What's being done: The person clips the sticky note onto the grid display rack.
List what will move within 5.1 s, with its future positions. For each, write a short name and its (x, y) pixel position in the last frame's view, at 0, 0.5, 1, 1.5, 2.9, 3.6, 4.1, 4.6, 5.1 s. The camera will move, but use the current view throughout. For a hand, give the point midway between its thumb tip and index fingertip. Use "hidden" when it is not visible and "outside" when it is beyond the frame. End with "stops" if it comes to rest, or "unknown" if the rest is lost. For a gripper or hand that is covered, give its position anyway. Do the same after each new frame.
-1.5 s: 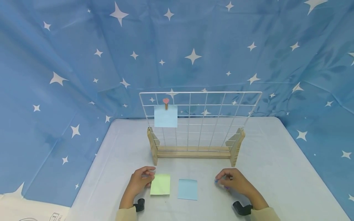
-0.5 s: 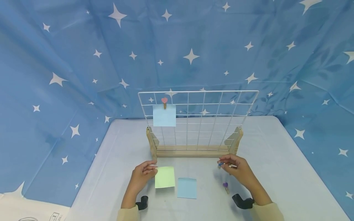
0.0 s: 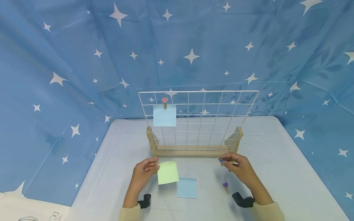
green sticky note: (168, 173) (171, 167) (173, 162) (180, 160) (181, 153) (180, 148) (181, 143) (183, 139) (185, 134)
blue heart clothespin: (222, 161) (223, 159) (222, 157) (223, 154) (221, 148) (219, 144) (218, 141) (216, 137) (215, 132)
left hand: (161, 164) (163, 161) (166, 156) (174, 152) (174, 144) (173, 138) (175, 133) (176, 128) (179, 124)
right hand: (224, 161) (224, 157) (224, 156) (225, 154) (223, 148) (221, 143) (220, 140) (219, 136) (217, 131)

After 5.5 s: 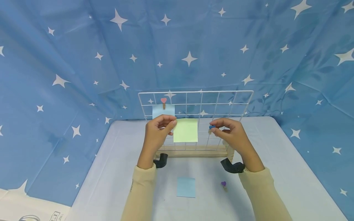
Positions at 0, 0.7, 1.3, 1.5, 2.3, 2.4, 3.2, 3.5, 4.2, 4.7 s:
green sticky note: (185, 131) (189, 128) (191, 125) (192, 124) (193, 120) (193, 120) (193, 116) (193, 115) (193, 115) (191, 112)
blue heart clothespin: (211, 128) (210, 126) (209, 122) (208, 121) (205, 114) (204, 113) (202, 105) (200, 103) (195, 103) (193, 102)
left hand: (179, 121) (183, 118) (185, 115) (186, 114) (187, 110) (187, 110) (187, 107) stops
right hand: (213, 128) (213, 124) (212, 121) (211, 120) (208, 113) (208, 111) (206, 105) (205, 102) (199, 101) (196, 101)

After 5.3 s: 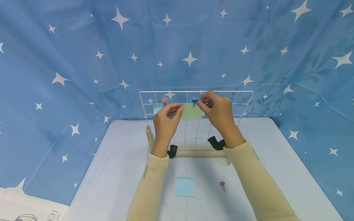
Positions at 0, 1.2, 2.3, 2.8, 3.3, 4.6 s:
left hand: (185, 107) (175, 125) (177, 140) (177, 146) (175, 152) (177, 166)
right hand: (202, 101) (215, 117) (217, 136) (221, 143) (224, 149) (225, 164)

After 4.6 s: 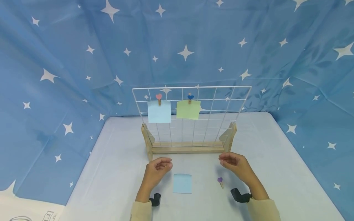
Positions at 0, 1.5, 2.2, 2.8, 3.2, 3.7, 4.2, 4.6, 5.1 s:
light blue sticky note: (183, 184) (183, 184) (183, 184) (183, 181) (183, 179) (183, 177) (184, 170) (186, 169) (189, 166)
purple heart clothespin: (221, 182) (221, 182) (222, 181) (223, 180) (223, 177) (227, 170) (230, 164) (232, 159) (233, 155)
left hand: (174, 164) (178, 174) (178, 177) (177, 174) (177, 170) (177, 169) (178, 162) (181, 160) (183, 156)
right hand: (223, 161) (224, 179) (225, 180) (226, 177) (227, 176) (230, 171) (233, 164) (235, 158) (236, 155)

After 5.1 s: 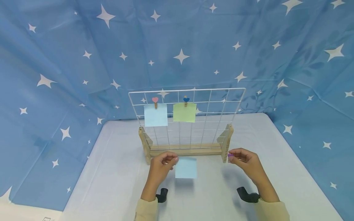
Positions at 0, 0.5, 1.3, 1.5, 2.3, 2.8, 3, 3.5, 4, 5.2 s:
light blue sticky note: (186, 168) (190, 163) (194, 156) (195, 155) (199, 149) (202, 144) (204, 142) (206, 138) (210, 135) (214, 126)
purple heart clothespin: (230, 157) (231, 153) (231, 150) (231, 149) (232, 146) (232, 142) (233, 142) (233, 137) (233, 133) (232, 125)
left hand: (181, 158) (185, 153) (188, 147) (189, 145) (193, 139) (196, 134) (197, 132) (200, 128) (204, 125) (208, 116)
right hand: (233, 156) (234, 153) (234, 150) (234, 149) (235, 146) (236, 143) (236, 141) (236, 137) (236, 134) (236, 125)

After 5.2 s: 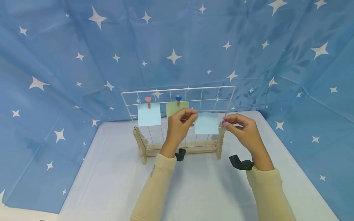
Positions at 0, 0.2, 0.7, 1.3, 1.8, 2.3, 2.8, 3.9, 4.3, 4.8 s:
light blue sticky note: (206, 123) (207, 122) (208, 120) (209, 116) (209, 115) (209, 114) (210, 113) (210, 110) stops
purple heart clothespin: (223, 123) (224, 121) (223, 120) (225, 116) (223, 113) (221, 109) (219, 106) (218, 100) (217, 98) (210, 98)
left hand: (200, 114) (200, 113) (202, 110) (203, 107) (203, 105) (204, 105) (204, 104) (203, 101) stops
right hand: (227, 122) (227, 120) (226, 119) (228, 115) (227, 112) (224, 107) (224, 103) (223, 98) (222, 96) (214, 96)

